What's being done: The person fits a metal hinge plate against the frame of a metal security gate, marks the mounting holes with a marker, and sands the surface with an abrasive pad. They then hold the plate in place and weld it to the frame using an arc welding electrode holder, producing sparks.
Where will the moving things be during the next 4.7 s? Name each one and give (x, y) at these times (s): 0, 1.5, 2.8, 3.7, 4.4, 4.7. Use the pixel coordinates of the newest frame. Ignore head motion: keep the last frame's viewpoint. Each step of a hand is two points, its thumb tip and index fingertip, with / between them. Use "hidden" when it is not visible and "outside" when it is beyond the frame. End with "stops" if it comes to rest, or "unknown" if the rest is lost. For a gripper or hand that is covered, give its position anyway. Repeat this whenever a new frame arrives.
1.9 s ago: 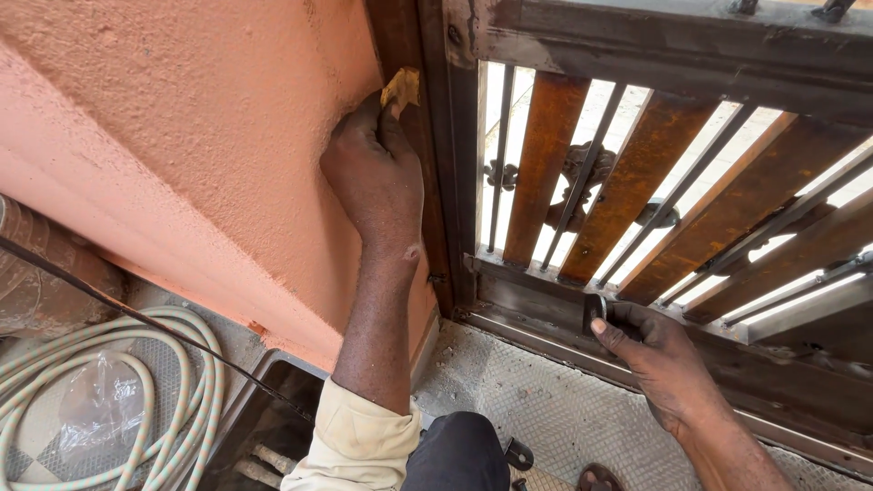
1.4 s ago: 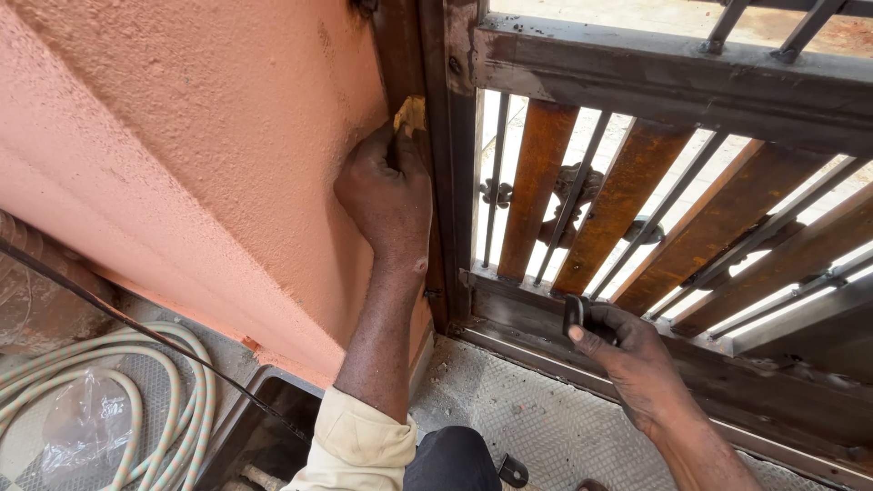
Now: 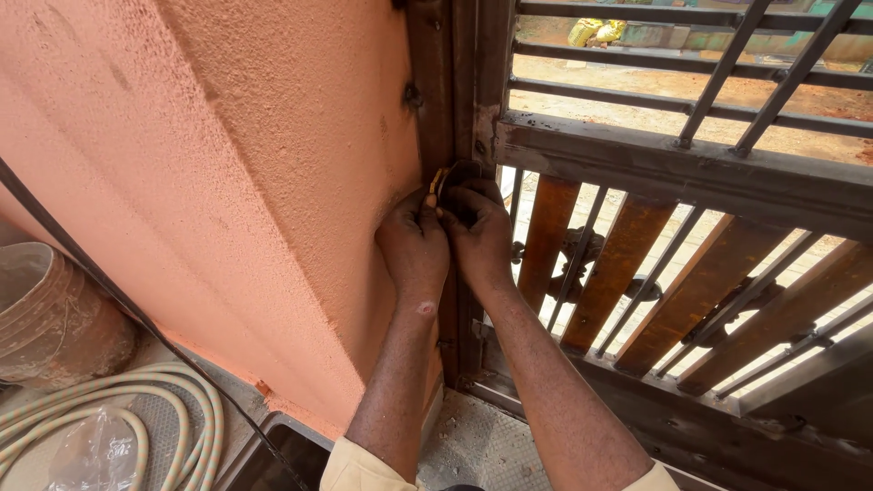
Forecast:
small tan abrasive pad: (435, 185) (470, 334) (474, 356) outside stops
metal hinge plate with hole: (457, 177) (579, 395) (566, 393) (591, 479) (591, 437) (599, 427)
metal hinge plate with hole: hidden hidden hidden outside (552, 486) (490, 408)
left hand: (426, 198)/(435, 189) (467, 339)/(464, 324) (486, 352)/(479, 337) outside (539, 474)/(534, 473) (484, 397)/(485, 388)
right hand: (441, 213)/(446, 194) (571, 399)/(579, 405) (556, 396)/(571, 403) (588, 484)/(612, 484) (575, 449)/(595, 449) (579, 436)/(601, 433)

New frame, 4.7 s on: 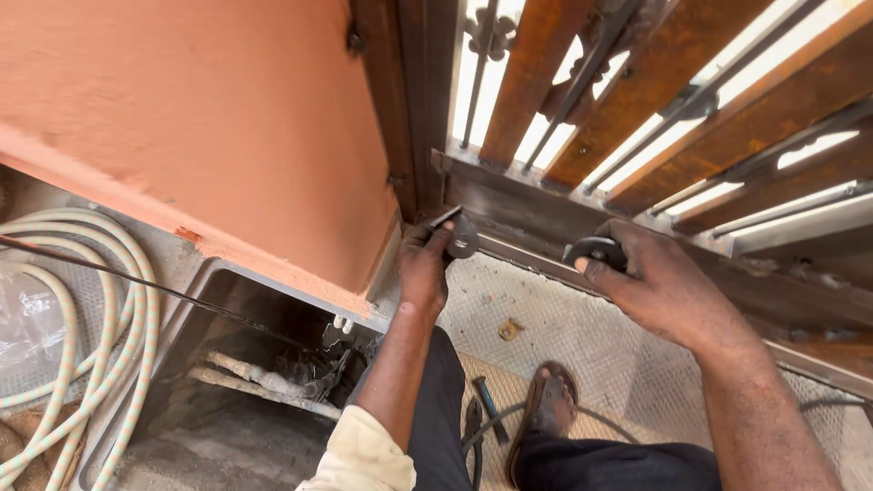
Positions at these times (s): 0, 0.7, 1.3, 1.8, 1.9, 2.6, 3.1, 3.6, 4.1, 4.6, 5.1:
metal hinge plate with hole: (595, 252) (575, 240) (550, 255) (517, 251) (518, 243) (532, 241) outside outside outside outside outside
metal hinge plate with hole: (456, 235) (425, 176) (494, 199) (515, 181) (508, 183) outside outside outside outside outside outside
left hand: (450, 222)/(450, 213) (404, 184)/(405, 158) (477, 202)/(472, 175) (492, 204)/(517, 203) (500, 201)/(521, 198) outside outside outside outside outside outside
right hand: (570, 264)/(593, 259) (561, 250)/(573, 248) (517, 238)/(524, 217) (541, 217)/(548, 196) (531, 218)/(542, 196) (541, 255)/(531, 206) (565, 1)/outside outside outside (472, 0)/outside (534, 127)/(534, 118)

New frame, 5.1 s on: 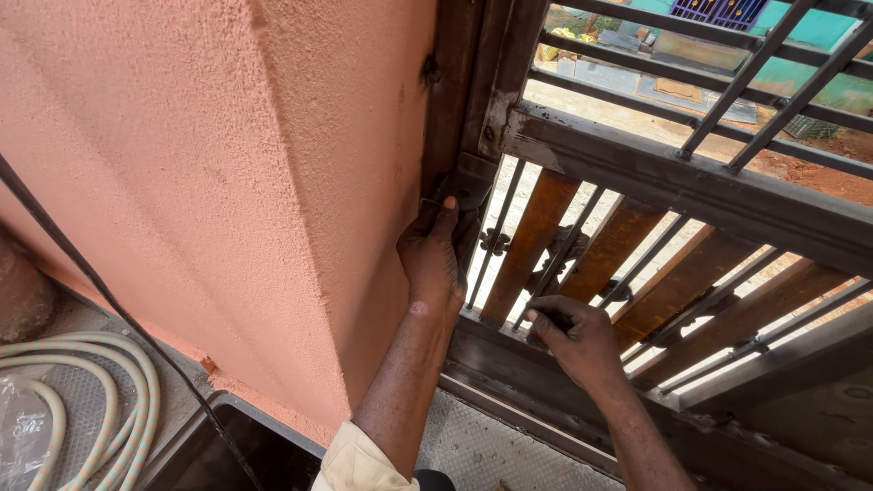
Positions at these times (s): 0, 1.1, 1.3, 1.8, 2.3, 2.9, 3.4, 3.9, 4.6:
metal hinge plate with hole: (471, 181) (485, 142) (483, 137) (490, 112) (496, 86) (476, 117) (474, 110) (486, 107) outside
metal hinge plate with hole: (438, 205) (444, 166) (444, 160) (438, 147) (436, 153) (431, 174) (426, 171) (434, 163) outside
left hand: (452, 199)/(453, 194) (465, 157)/(470, 157) (464, 154)/(468, 156) (472, 120)/(466, 128) (478, 100)/(471, 118) (453, 117)/(458, 138) (450, 113)/(453, 135) (461, 105)/(463, 127) outside
right hand: (531, 319)/(532, 312) (542, 353)/(541, 347) (535, 356)/(537, 352) (487, 346)/(482, 343) (521, 85)/(496, 108) (504, 122)/(504, 124) (503, 116)/(505, 114) (515, 114)/(515, 120) outside

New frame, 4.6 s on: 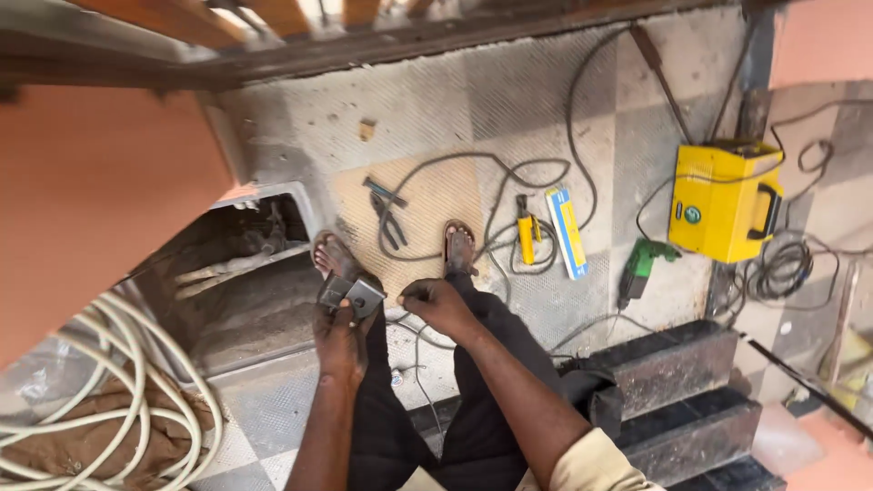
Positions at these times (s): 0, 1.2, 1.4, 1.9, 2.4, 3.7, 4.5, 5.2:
metal hinge plate with hole: (363, 297) (392, 261) (378, 250) outside outside outside outside outside
metal hinge plate with hole: (334, 291) (368, 218) stops
yellow welding electrode holder: (527, 235) (518, 261) (519, 277) (506, 293) (487, 308) (441, 323) (292, 350) (291, 346)
left hand: (348, 301)/(339, 285) (387, 270)/(387, 273) (370, 261)/(370, 261) outside outside outside outside outside
right hand: (403, 301)/(405, 301) (516, 283)/(524, 274) (518, 288)/(520, 267) (515, 309)/(515, 277) (501, 327)/(501, 292) (442, 369)/(448, 293) (264, 445)/(276, 334) (263, 433)/(275, 315)

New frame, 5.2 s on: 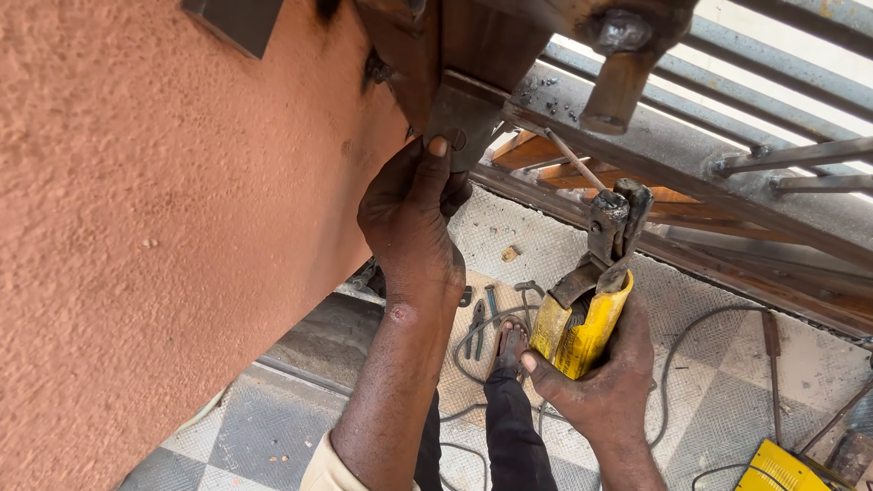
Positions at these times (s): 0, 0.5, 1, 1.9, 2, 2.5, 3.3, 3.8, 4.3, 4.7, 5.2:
yellow welding electrode holder: (584, 311) (578, 303) (564, 282) (558, 270) (564, 272) (560, 271) (562, 272) (567, 280) (562, 282) (571, 277) (589, 279)
left hand: (439, 144)/(445, 136) (439, 142)/(441, 136) (442, 144)/(444, 138) (447, 142)/(446, 137) (446, 143)/(445, 138) (449, 139)/(448, 133) (455, 134)/(455, 128) (454, 138)/(450, 129) (453, 153)/(446, 141) (463, 150)/(458, 135) (458, 140)/(454, 127)
right hand: (528, 351)/(599, 285) (523, 344)/(594, 273) (511, 325)/(572, 254) (503, 310)/(564, 245) (505, 312)/(570, 243) (511, 311)/(563, 244) (514, 316)/(566, 257) (523, 323)/(564, 261) (515, 324)/(564, 261) (521, 321)/(569, 256) (543, 324)/(583, 253)

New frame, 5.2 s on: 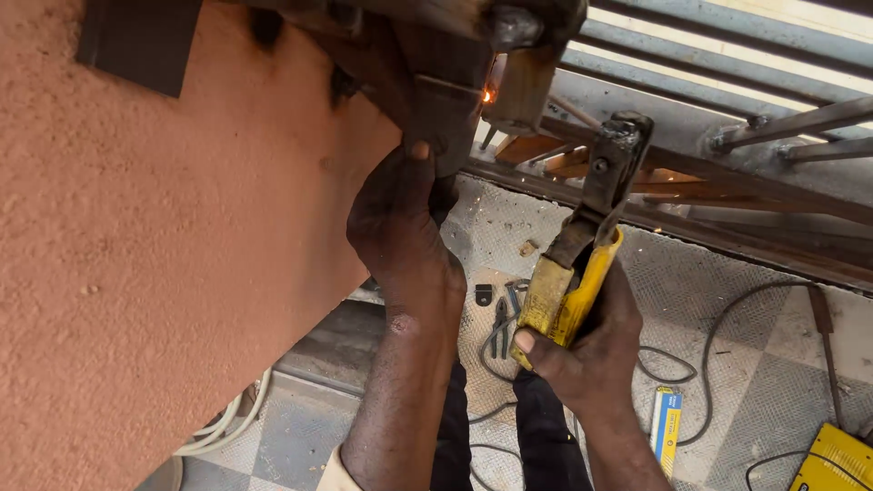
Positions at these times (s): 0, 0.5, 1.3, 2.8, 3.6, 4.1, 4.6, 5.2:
metal hinge plate with hole: (443, 125) (446, 133) (445, 130) (425, 131) stops
metal hinge plate with hole: (483, 295) (483, 295) (483, 295) (483, 295) (477, 294) (487, 273) (395, 180) (367, 161)
yellow welding electrode holder: (572, 280) (547, 279) (547, 284) (689, 384) (577, 365) (593, 367) (619, 355) (604, 357)
left hand: (419, 153)/(418, 140) (424, 155)/(424, 145) (424, 155)/(428, 148) (427, 232)/(427, 216) (486, 299)/(472, 293) (485, 280)/(485, 272) (393, 209)/(383, 185) (369, 202)/(370, 171)
right hand: (523, 331)/(568, 252) (503, 333)/(549, 254) (504, 333)/(546, 256) (649, 413)/(697, 350) (562, 386)/(583, 360) (573, 388)/(596, 367) (594, 383)/(623, 348) (583, 382)/(614, 346)

